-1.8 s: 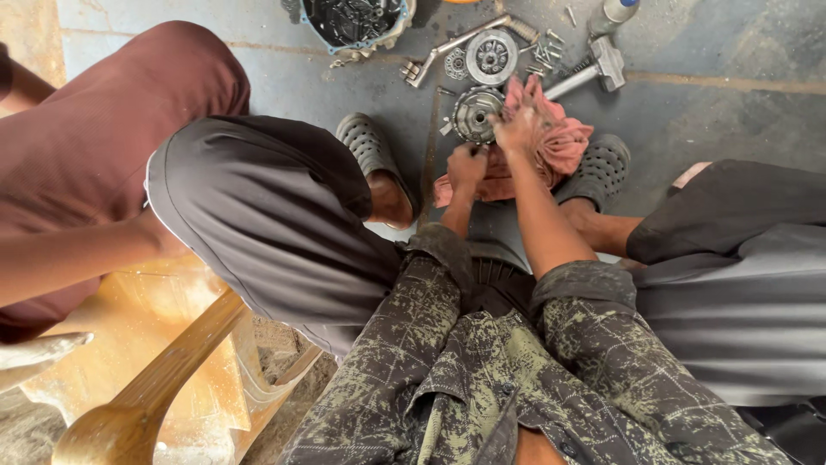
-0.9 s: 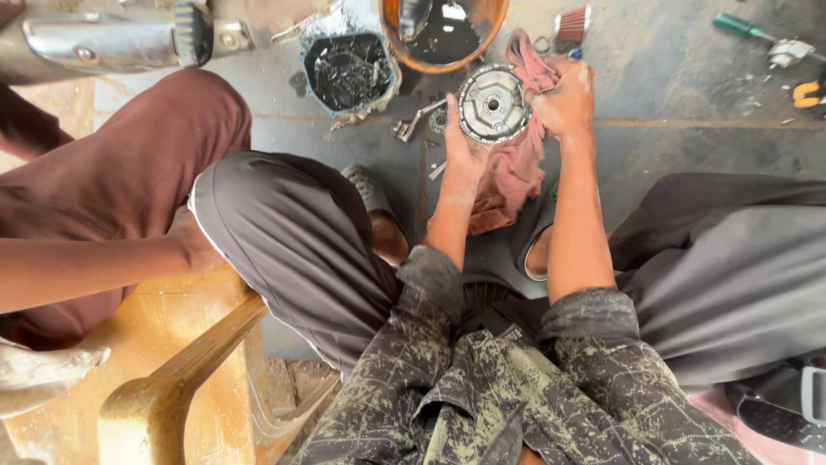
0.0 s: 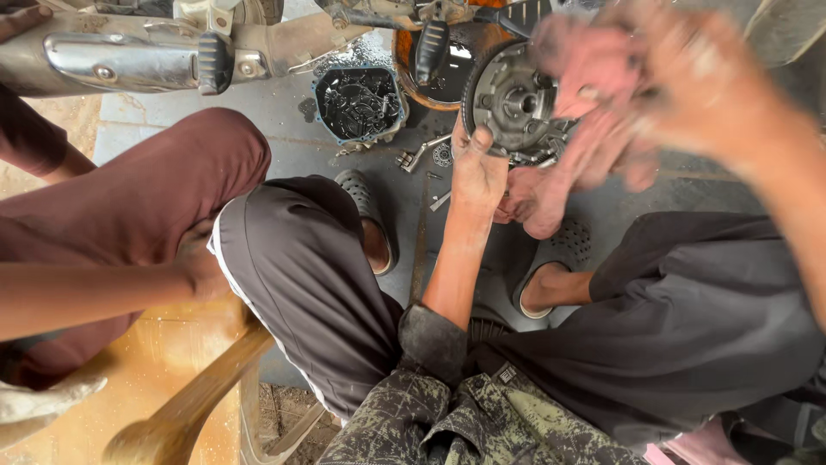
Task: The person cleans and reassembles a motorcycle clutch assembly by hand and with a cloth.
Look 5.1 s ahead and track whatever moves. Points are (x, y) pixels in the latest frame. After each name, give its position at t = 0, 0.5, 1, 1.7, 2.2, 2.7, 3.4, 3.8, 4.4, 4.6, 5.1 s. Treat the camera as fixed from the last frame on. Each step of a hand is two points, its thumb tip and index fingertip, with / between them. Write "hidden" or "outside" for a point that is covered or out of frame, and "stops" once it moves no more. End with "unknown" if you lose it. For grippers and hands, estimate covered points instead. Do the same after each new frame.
metal clutch basket with gear ring: (516, 101) (528, 84) (540, 94) (538, 95) (515, 95) (521, 97) (492, 98) (484, 105) (467, 103) (472, 100) (504, 97)
pink cloth rag: (583, 110) (553, 123) (590, 131) (596, 113) (571, 119) (575, 140) (526, 159) (500, 177) (514, 181) (538, 157) (614, 111)
small steel sleeve bushing: hidden hidden (591, 75) (594, 68) (596, 63) (598, 63) hidden hidden hidden hidden (434, 240)
left hand: (481, 130)/(490, 91) (510, 129)/(501, 83) (497, 128)/(495, 94) (491, 123)/(492, 97) (474, 117)/(475, 95) (477, 116)/(477, 94) (449, 109)/(456, 90) (433, 114)/(448, 93) (414, 110)/(434, 87) (415, 116)/(434, 89) (428, 123)/(470, 89)
right hand: (626, 95)/(614, 18) (545, 124)/(544, 66) (597, 86)/(570, 75) (575, 98)/(562, 55) (575, 89)/(566, 64) (562, 103)/(568, 82) (564, 119)/(546, 103) (495, 217)/(497, 208) (516, 154)/(527, 146) (575, 103)/(575, 85) (666, 70)/(659, 72)

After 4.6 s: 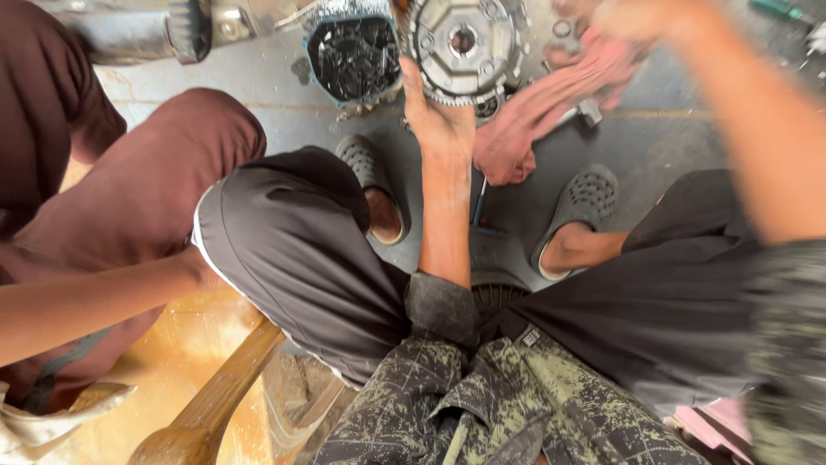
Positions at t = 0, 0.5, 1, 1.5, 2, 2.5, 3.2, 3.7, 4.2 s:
metal clutch basket with gear ring: (463, 44) (499, 41) (553, 86) (556, 95) (581, 77) (558, 44) (518, 48) (533, 46) (534, 53)
pink cloth rag: (549, 103) (633, 45) outside outside outside outside (554, 19) outside (576, 29)
left hand: (403, 68)/(424, 33) (417, 75)/(465, 30) (444, 88)/(517, 53) (448, 93)/(524, 60) (481, 85)/(534, 53) (466, 66)/(522, 25) (481, 72)/(498, 38) (511, 77)/(501, 19) (504, 97)/(498, 29)
right hand: (590, 37)/(591, 14) outside (606, 58)/(584, 23) (575, 63)/(564, 22) outside outside (563, 68)/(544, 17) (561, 11)/outside (591, 55)/(590, 22)

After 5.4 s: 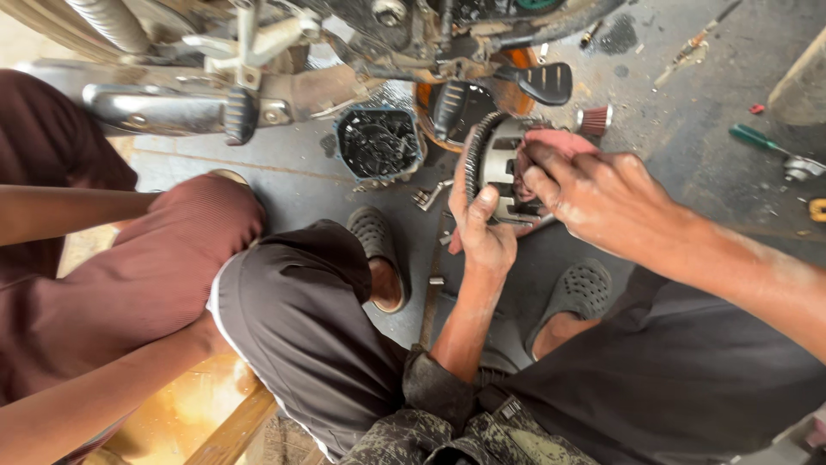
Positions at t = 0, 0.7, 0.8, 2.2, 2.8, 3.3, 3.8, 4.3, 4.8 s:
metal clutch basket with gear ring: (508, 168) (516, 167) (518, 169) (505, 170) (487, 166) (508, 164) (516, 165) stops
pink cloth rag: (552, 146) (582, 179) (630, 152) (557, 220) (537, 140) (527, 145) (514, 170) (525, 163) (522, 159)
left hand: (490, 194)/(480, 134) (493, 203)/(483, 137) (486, 202)/(483, 140) (472, 216)/(478, 172) (446, 183)/(479, 154) (466, 187)/(497, 145) (467, 183)/(515, 152) (466, 182)/(507, 148) (470, 180)/(502, 149)
right hand: (565, 183)/(539, 158) (605, 188)/(581, 166) (652, 164)/(634, 137) (550, 224)/(541, 220) (542, 202)/(555, 158) (525, 204)/(503, 180) (537, 225)/(494, 209) (538, 213)/(500, 193) (537, 197)/(507, 192)

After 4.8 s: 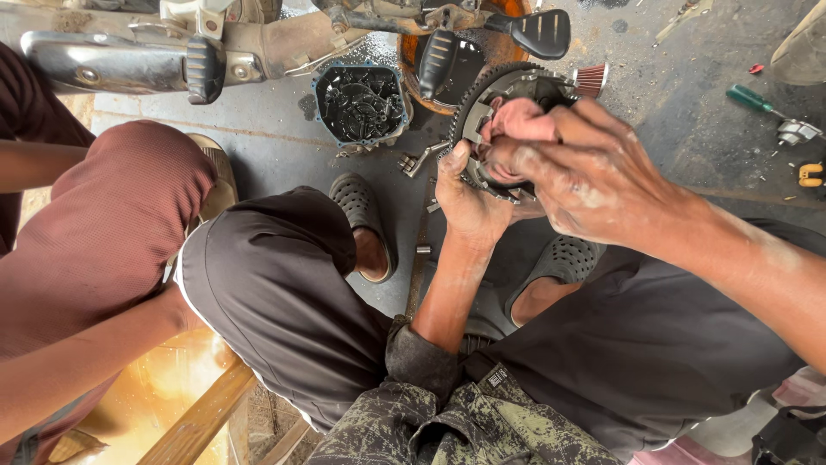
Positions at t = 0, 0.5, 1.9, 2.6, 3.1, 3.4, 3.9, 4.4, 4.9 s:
metal clutch basket with gear ring: (510, 128) (504, 128) (509, 125) (510, 123) (507, 128) (501, 125) (520, 145) (536, 134) (515, 135)
pink cloth rag: (519, 123) (524, 110) (514, 152) (519, 156) (520, 129) (559, 117) (534, 110) (583, 139) (582, 123)
left hand: (460, 147)/(496, 112) (459, 150)/(512, 102) (457, 149)/(481, 143) (455, 152)/(488, 131) (466, 143)/(496, 103) (443, 133)/(483, 98) (475, 136)/(515, 109) (482, 139)/(520, 99) (448, 165)/(509, 132)
right hand: (533, 166)/(502, 160) (505, 169)/(514, 129) (506, 183)/(483, 161) (521, 178)/(498, 168) (518, 162)/(525, 104) (535, 119)/(546, 88) (533, 121)/(518, 68) (596, 85)/(577, 78) (590, 65)/(608, 52)

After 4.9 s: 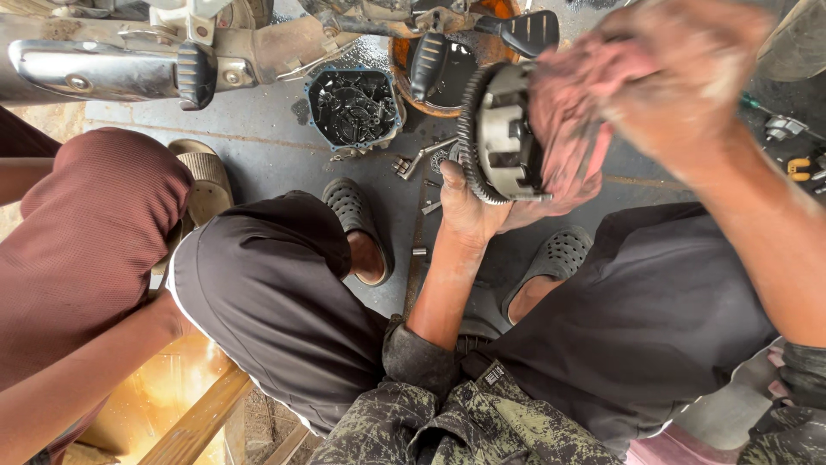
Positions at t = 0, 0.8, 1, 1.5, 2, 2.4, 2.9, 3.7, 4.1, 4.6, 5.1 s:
metal clutch basket with gear ring: (507, 133) (515, 136) (525, 139) (486, 133) (522, 147) (515, 140) (523, 150) (468, 131) (485, 137) (503, 133) (483, 129)
pink cloth rag: (570, 119) (573, 82) (580, 95) (615, 88) (578, 123) (617, 88) (582, 126) (519, 127) (554, 89) (618, 106) (525, 179)
left hand: (442, 165)/(501, 130) (473, 185)/(485, 87) (496, 190)/(487, 81) (428, 173)/(472, 123) (479, 194)/(490, 98) (461, 184)/(487, 105) (507, 218)/(486, 80) (410, 169)/(450, 124) (418, 167)/(470, 125) (424, 156)/(490, 114) (424, 150)/(474, 107)
right hand: (577, 62)/(594, 48) (529, 120)/(545, 89) (557, 128)/(555, 114) (614, 68)/(605, 80) (561, 121)/(566, 96) (606, 128)/(583, 84) (555, 144)/(557, 99) (539, 171)/(505, 146) (534, 191)/(519, 184) (563, 135)/(592, 130) (527, 195)/(508, 175)

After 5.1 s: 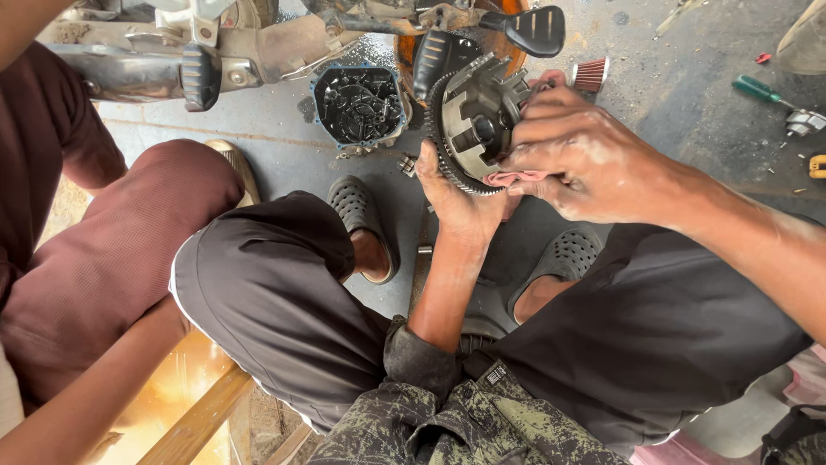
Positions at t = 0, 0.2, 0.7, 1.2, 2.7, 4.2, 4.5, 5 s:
metal clutch basket with gear ring: (481, 125) (483, 124) (466, 119) (468, 117) (493, 127) (504, 130) (516, 132) (503, 116)
pink cloth rag: (523, 176) (533, 174) (518, 203) (509, 211) (548, 164) (558, 84) (570, 81) (524, 161)
left hand: (421, 147)/(472, 102) (420, 144)/(474, 104) (406, 141)/(453, 84) (405, 136)/(451, 86) (477, 175)/(448, 74) (524, 187)/(445, 82) (538, 190)/(458, 81) (431, 133)/(510, 109)
right hand: (524, 193)/(505, 172) (531, 184)/(531, 173) (535, 172)/(515, 159) (510, 219)/(525, 222) (527, 191)/(547, 169) (541, 163)/(557, 146) (552, 164)/(568, 140) (553, 172)/(532, 161)

